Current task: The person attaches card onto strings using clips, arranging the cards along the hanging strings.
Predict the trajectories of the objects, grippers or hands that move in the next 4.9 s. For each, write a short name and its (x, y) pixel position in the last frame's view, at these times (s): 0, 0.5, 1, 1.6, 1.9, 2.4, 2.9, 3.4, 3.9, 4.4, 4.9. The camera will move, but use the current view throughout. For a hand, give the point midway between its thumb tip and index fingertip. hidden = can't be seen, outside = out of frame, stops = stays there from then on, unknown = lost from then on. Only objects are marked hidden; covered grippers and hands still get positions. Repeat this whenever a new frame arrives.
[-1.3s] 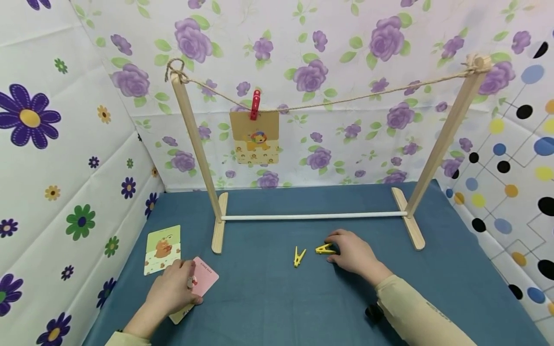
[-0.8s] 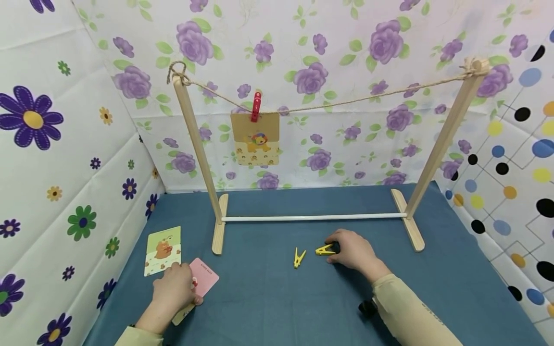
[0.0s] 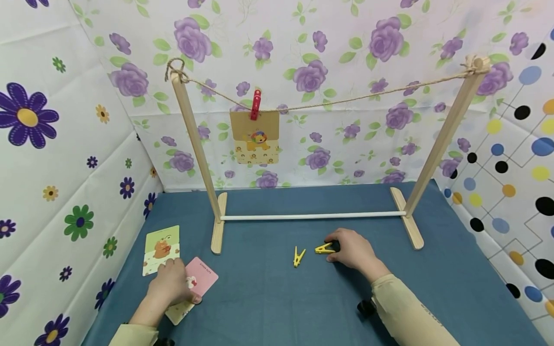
pink card with sheep picture: (191, 289) (191, 290) (192, 289) (191, 289) (191, 289) (191, 289) (193, 286) (196, 282) (198, 278) (206, 271) (218, 260)
left hand: (190, 282) (189, 282) (189, 280) (190, 280) (190, 281) (193, 279) (196, 276) (197, 271) (192, 262) (195, 258) (205, 251)

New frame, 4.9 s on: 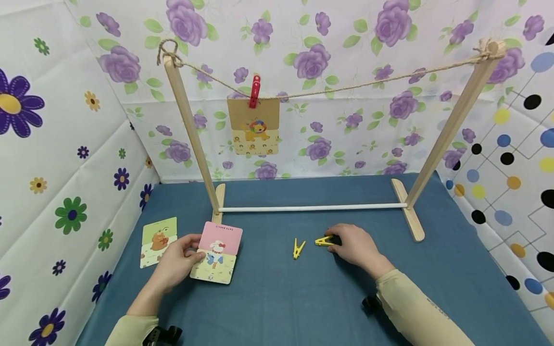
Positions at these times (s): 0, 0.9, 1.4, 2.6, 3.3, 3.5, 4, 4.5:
pink card with sheep picture: (216, 253) (232, 239) (238, 233) (259, 226) (267, 223) (269, 223) (275, 219) (283, 209)
yellow clothespin: (324, 241) (324, 239) (325, 233) (334, 220) (338, 215) (342, 211) (351, 196) (361, 181)
left hand: (203, 244) (220, 235) (226, 230) (247, 223) (254, 221) (255, 220) (262, 217) (269, 207)
right hand: (321, 240) (322, 239) (323, 230) (332, 218) (338, 215) (342, 212) (354, 197) (366, 180)

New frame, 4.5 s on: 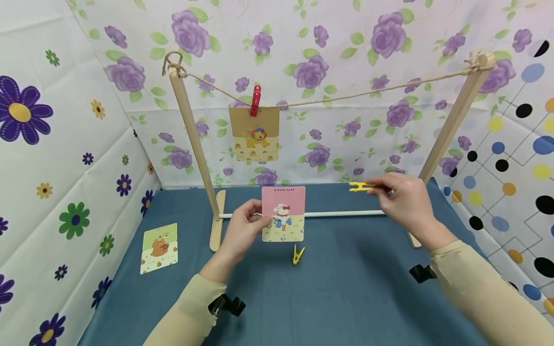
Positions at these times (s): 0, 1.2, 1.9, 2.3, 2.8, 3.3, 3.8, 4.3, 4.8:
pink card with sheep picture: (283, 214) (300, 188) (310, 174) (319, 166) (322, 154) (322, 142) (326, 138) stops
yellow clothespin: (359, 186) (367, 152) (369, 132) (369, 115) (358, 99) (348, 89) (339, 91) stops
left hand: (269, 212) (285, 185) (295, 171) (303, 163) (305, 152) (305, 143) (309, 137) stops
right hand: (364, 186) (372, 152) (378, 128) (378, 112) (365, 95) (354, 86) (345, 85) (342, 88) (341, 90)

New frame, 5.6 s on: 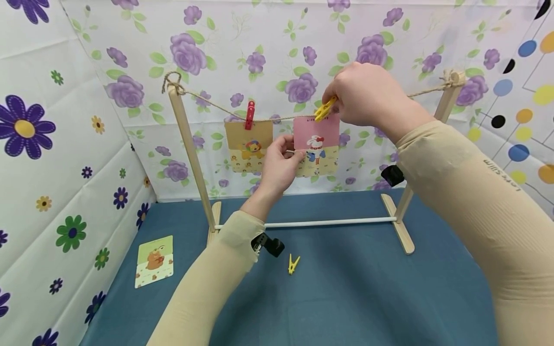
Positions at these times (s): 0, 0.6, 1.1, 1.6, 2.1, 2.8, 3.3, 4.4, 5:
yellow clothespin: (325, 110) (325, 117) (325, 122) (324, 125) (326, 122) (323, 118) stops
left hand: (300, 146) (299, 150) (299, 153) (299, 154) (298, 152) (296, 150) (293, 151) (288, 172) (285, 194)
right hand: (327, 105) (324, 115) (323, 123) (324, 125) (319, 120) (327, 109) (335, 126) (326, 171) (317, 189)

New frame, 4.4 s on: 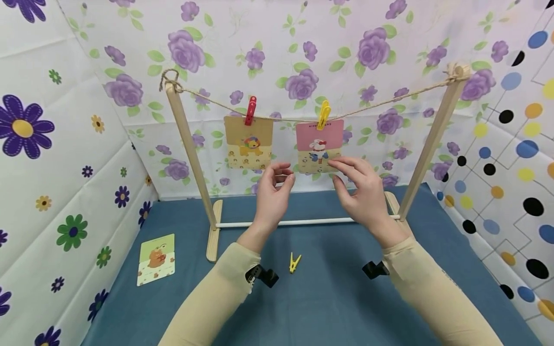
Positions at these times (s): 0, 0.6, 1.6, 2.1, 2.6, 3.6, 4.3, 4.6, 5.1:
left hand: (288, 170) (285, 193) (269, 227) (254, 234) (226, 235) (166, 240) (160, 248) (162, 248) (159, 252)
right hand: (327, 169) (318, 187) (296, 247) (294, 253) (289, 255) stops

